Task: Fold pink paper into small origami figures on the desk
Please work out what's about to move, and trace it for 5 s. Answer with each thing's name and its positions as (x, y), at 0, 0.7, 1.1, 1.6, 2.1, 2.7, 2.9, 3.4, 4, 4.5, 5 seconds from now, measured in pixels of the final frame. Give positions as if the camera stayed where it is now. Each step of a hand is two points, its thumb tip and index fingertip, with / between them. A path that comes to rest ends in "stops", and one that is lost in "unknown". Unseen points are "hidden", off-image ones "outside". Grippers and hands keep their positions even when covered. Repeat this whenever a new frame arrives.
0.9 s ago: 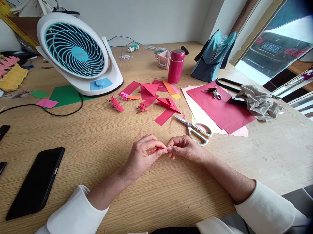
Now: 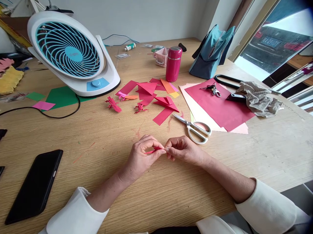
pink folded paper origami piece: (157, 150) (155, 146) (156, 148) (153, 150) (153, 150) (153, 150) (153, 151) (155, 148) (162, 143) (164, 149) (164, 148)
left hand: (165, 149)/(163, 151) (163, 145)/(162, 148) (165, 147)/(164, 148) (164, 147)/(163, 150) (161, 145)/(160, 149) (161, 146)/(161, 150) (161, 146)/(161, 151) (163, 146)/(164, 148) (160, 141)/(159, 142) (161, 147)/(165, 139) (161, 145)/(162, 145)
right hand: (163, 153)/(166, 156) (163, 147)/(164, 150) (163, 150)/(166, 151) (164, 150)/(166, 153) (164, 147)/(165, 147) (168, 147)/(166, 152) (168, 148)/(166, 153) (161, 151)/(161, 150) (163, 143)/(165, 147) (164, 147)/(166, 152) (166, 139)/(164, 147)

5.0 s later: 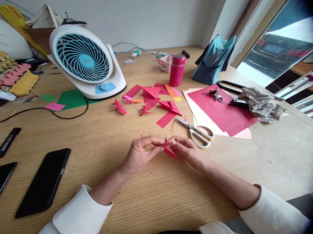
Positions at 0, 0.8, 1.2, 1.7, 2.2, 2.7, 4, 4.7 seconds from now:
pink folded paper origami piece: (168, 150) (164, 146) (164, 146) (166, 154) (166, 155) (165, 156) (165, 157) (165, 146)
left hand: (165, 147)/(165, 146) (164, 146)/(166, 142) (166, 145)/(167, 143) (170, 149)/(168, 150) (172, 151)/(169, 152) (169, 149)/(168, 151) (170, 149)/(167, 154) (164, 149)/(168, 147)
right hand: (169, 141)/(167, 149) (165, 149)/(169, 151) (166, 148)/(169, 149) (170, 143)/(169, 143) (167, 147)/(170, 147) (169, 144)/(167, 146) (169, 147)/(169, 150) (168, 145)/(169, 150)

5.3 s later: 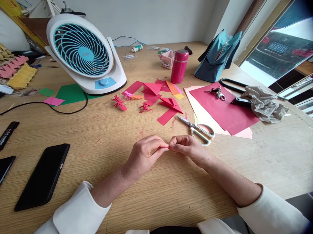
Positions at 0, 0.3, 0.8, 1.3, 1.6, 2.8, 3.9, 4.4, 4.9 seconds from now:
pink folded paper origami piece: (166, 148) (166, 149) (166, 150) (164, 148) (161, 148) (161, 148) (161, 148) (161, 149) (157, 149)
left hand: (167, 148)/(169, 150) (168, 149)/(169, 151) (169, 150)/(170, 151) (168, 148)/(169, 149) (168, 148)/(169, 150) (169, 149)/(169, 150) (168, 148)/(168, 149) (168, 148)/(165, 151) (164, 144)/(162, 149)

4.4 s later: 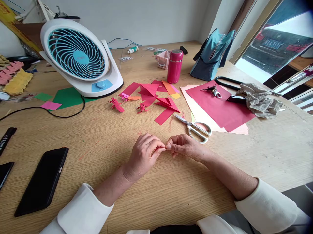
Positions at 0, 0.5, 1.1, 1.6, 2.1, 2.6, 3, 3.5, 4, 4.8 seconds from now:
left hand: (165, 147)/(163, 150) (161, 144)/(160, 149) (163, 146)/(162, 149) (161, 143)/(159, 148) (167, 145)/(164, 137) (163, 142)/(160, 144) (162, 144)/(162, 147) (161, 143)/(161, 146) (159, 145)/(162, 144) (162, 142)/(159, 136)
right hand: (164, 150)/(168, 153) (166, 144)/(166, 144) (167, 146)/(167, 149) (167, 144)/(166, 144) (161, 146)/(165, 150) (163, 145)/(166, 146) (162, 146)/(166, 149) (164, 143)/(166, 147) stops

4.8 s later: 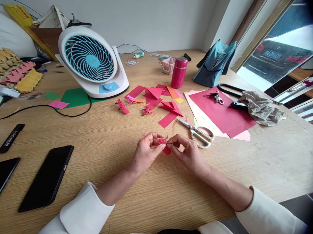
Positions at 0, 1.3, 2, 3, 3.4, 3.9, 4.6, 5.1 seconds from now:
pink folded paper origami piece: (165, 146) (169, 145) (170, 144) (170, 144) (172, 143) (173, 141) (176, 139) (177, 140)
pink origami figure with thin legs: (147, 110) (147, 110) (147, 110) (147, 110) (147, 110) (145, 110) (163, 136) (163, 137)
left hand: (166, 144)/(163, 138) (164, 142)/(160, 144) (164, 140)/(161, 147) (164, 144)/(166, 142) (148, 124)/(152, 120) (145, 111)/(148, 112) (163, 139)/(165, 135) (163, 140)/(166, 136)
right hand: (167, 145)/(168, 148) (168, 148)/(165, 145) (168, 146)/(164, 143) (168, 146)/(165, 144) (168, 144)/(167, 142) (169, 143)/(168, 142) (173, 140)/(170, 137) (173, 141)/(169, 137)

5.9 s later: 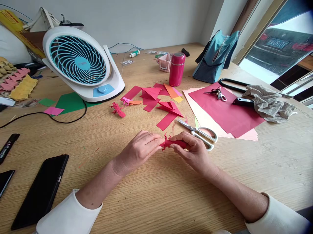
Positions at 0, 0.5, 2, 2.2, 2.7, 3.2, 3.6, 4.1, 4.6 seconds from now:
right hand: (170, 145)/(170, 141) (171, 147)/(169, 144) (172, 148)/(167, 143) (172, 149)/(167, 144) (172, 149)/(167, 144) (173, 149)/(167, 145) (173, 148)/(168, 145) (174, 148)/(170, 145) (172, 151)/(169, 146)

